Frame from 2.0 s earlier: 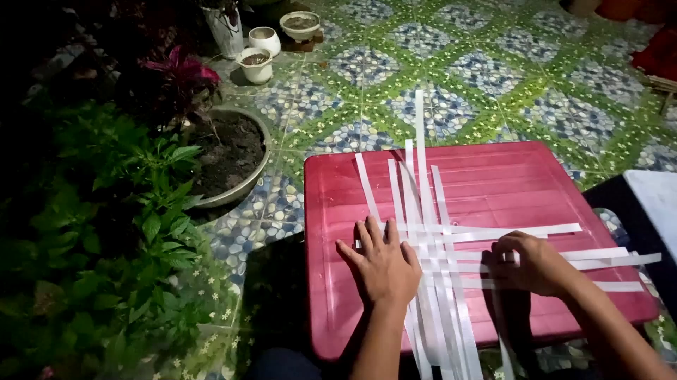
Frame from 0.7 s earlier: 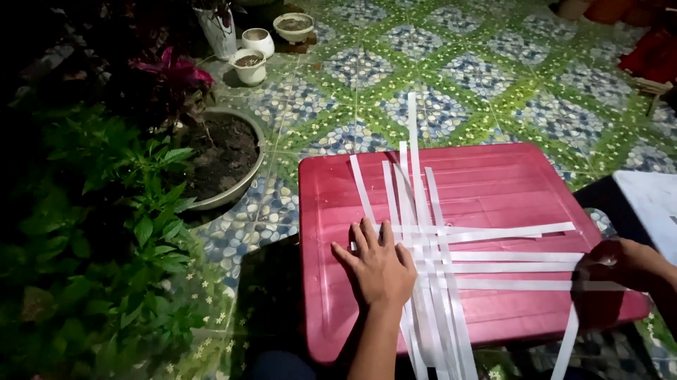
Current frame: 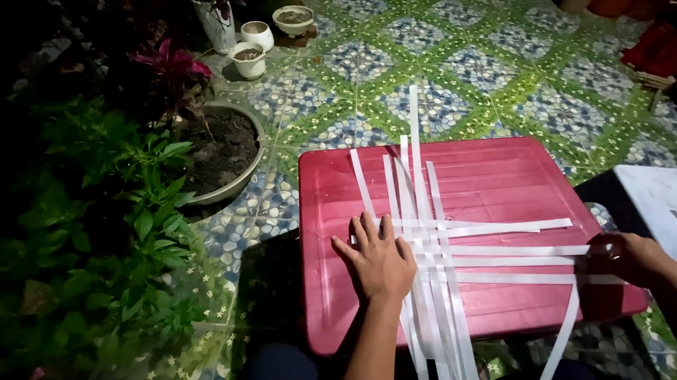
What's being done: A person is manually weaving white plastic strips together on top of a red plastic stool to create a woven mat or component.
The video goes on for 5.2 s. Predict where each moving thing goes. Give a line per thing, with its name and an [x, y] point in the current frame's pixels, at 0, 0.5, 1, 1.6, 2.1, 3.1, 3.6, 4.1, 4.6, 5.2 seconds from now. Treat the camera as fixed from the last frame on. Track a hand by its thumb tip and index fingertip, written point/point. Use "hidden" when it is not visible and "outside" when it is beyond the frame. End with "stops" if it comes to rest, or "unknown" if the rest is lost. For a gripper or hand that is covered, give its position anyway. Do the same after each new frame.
white plastic strip: [564, 334] [557, 330] [534, 321] [521, 311] [512, 307] [494, 305] [486, 304] [485, 304] [486, 299] [486, 297]
right hand: [586, 261]/[591, 252] [575, 260]/[583, 242] [532, 273]/[533, 249] [509, 241]/[502, 238] [508, 232]/[503, 222] [486, 239]/[485, 229] [459, 237]/[454, 224] [461, 240]/[455, 220] [455, 240]/[454, 224] [456, 235]/[452, 224]

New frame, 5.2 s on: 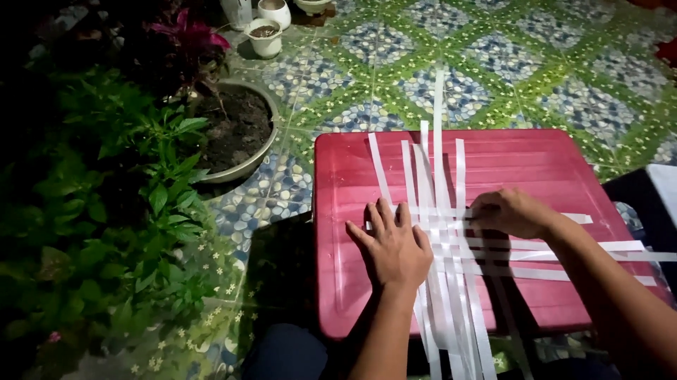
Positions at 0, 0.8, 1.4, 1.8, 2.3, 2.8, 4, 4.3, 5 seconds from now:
white plastic strip: [500, 291] [501, 292] [500, 293] [499, 294] [495, 294] [490, 296] [481, 265] [481, 264] [476, 253]
left hand: [415, 232]/[404, 207] [417, 229]/[404, 206] [415, 228]/[403, 209] [420, 224]/[408, 198] [420, 225]/[408, 199] [422, 227]/[410, 201] [422, 229]/[410, 201] [422, 228]/[410, 201] [415, 244]/[437, 208]
right hand: [473, 227]/[469, 216] [478, 241]/[471, 208] [478, 235]/[485, 210] [501, 293]/[499, 270] [492, 279]/[500, 264] [502, 377]/[500, 358] [488, 312]/[495, 296] [488, 314]/[490, 298] [476, 257]/[476, 252]

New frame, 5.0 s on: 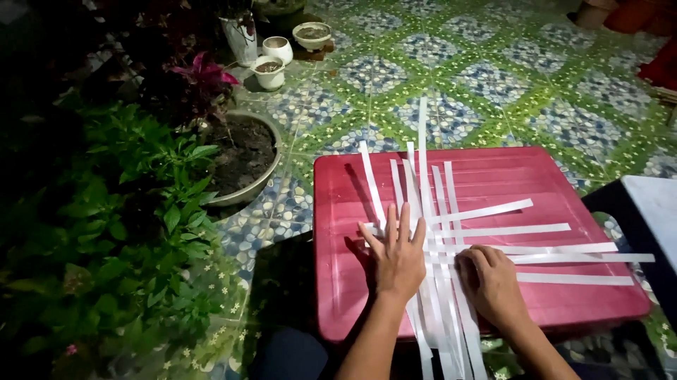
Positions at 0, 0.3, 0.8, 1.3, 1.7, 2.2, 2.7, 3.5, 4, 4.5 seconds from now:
left hand: [405, 251]/[424, 217] [413, 250]/[416, 236] [410, 247]/[412, 229] [411, 244]/[406, 226] [410, 246]/[407, 234] [412, 244]/[407, 227] [409, 243]/[405, 222] [411, 245]/[405, 231] [410, 242]/[403, 227] [409, 244]/[407, 239]
right hand: [462, 263]/[461, 258] [463, 265]/[461, 257] [459, 264]/[456, 250] [464, 271]/[456, 246] [461, 267]/[457, 250] [451, 271]/[442, 230] [458, 275]/[444, 226] [443, 231]/[435, 215] [446, 232]/[438, 222] [442, 228]/[436, 225]

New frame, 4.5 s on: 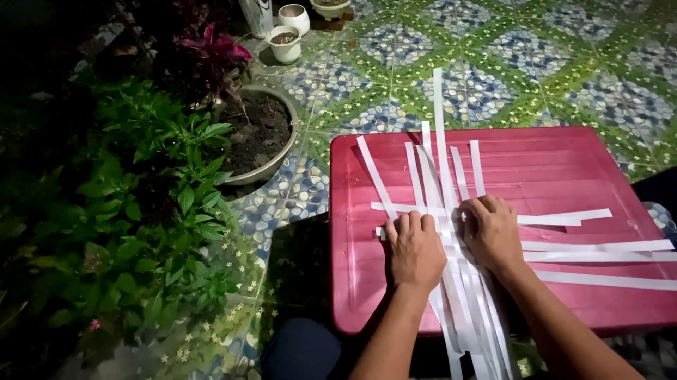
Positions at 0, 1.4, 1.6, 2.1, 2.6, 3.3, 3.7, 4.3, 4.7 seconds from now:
white plastic strip: [486, 251] [496, 251] stops
left hand: [431, 234]/[429, 228] [407, 231]/[403, 205] [406, 229]/[402, 203] [408, 232]/[403, 204] [403, 237]/[405, 205] [397, 231]/[407, 186] [417, 227]/[415, 205] [418, 235]/[418, 206] [418, 234]/[417, 203]
right hand: [468, 217]/[462, 213] [412, 302]/[410, 265] [412, 302]/[415, 268] [412, 300]/[418, 282] [415, 302]/[420, 282] [433, 291]/[435, 268] [465, 281]/[471, 254] [447, 275]/[448, 234] [439, 275]/[433, 231]

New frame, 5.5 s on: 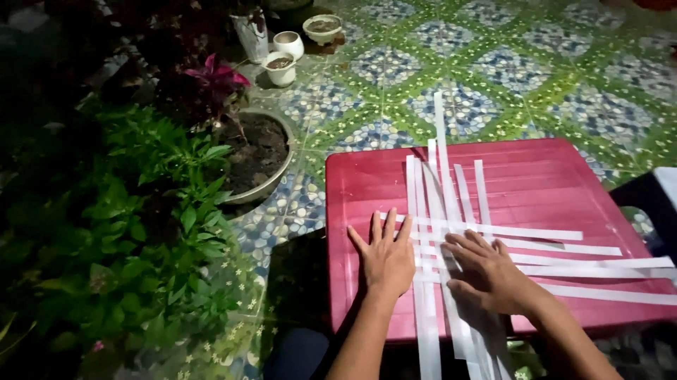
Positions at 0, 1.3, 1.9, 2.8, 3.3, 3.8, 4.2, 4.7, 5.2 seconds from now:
right hand: [449, 284]/[439, 245] [448, 290]/[439, 242] [456, 294]/[447, 247] [472, 297]/[460, 258] [475, 304]/[469, 252] [480, 305]/[465, 261] [495, 301]/[484, 259] [486, 253]/[487, 228] [481, 237]/[486, 226]

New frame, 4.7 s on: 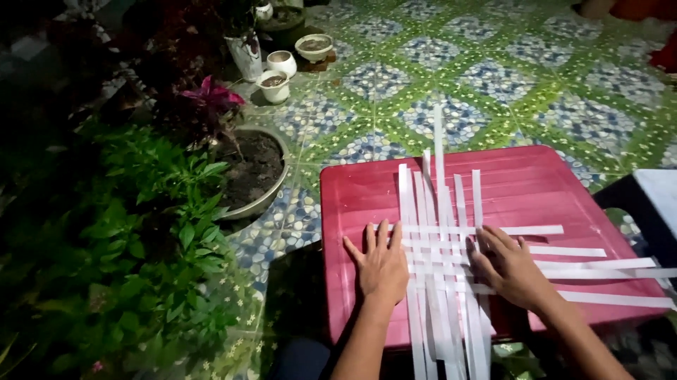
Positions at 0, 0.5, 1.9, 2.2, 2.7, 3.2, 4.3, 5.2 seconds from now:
left hand: [400, 256]/[400, 224] [400, 250]/[397, 232] [405, 246]/[396, 244] [406, 247]/[397, 245] [408, 247]/[398, 249] [410, 248]/[398, 251] [418, 248]/[413, 231] [421, 253]/[421, 237]
right hand: [476, 257]/[476, 233] [471, 242]/[475, 231] [473, 249]/[477, 240] [474, 249]/[476, 242] [474, 249]/[477, 243] [475, 248]/[479, 245] [463, 254]/[450, 237] [462, 255]/[448, 240]

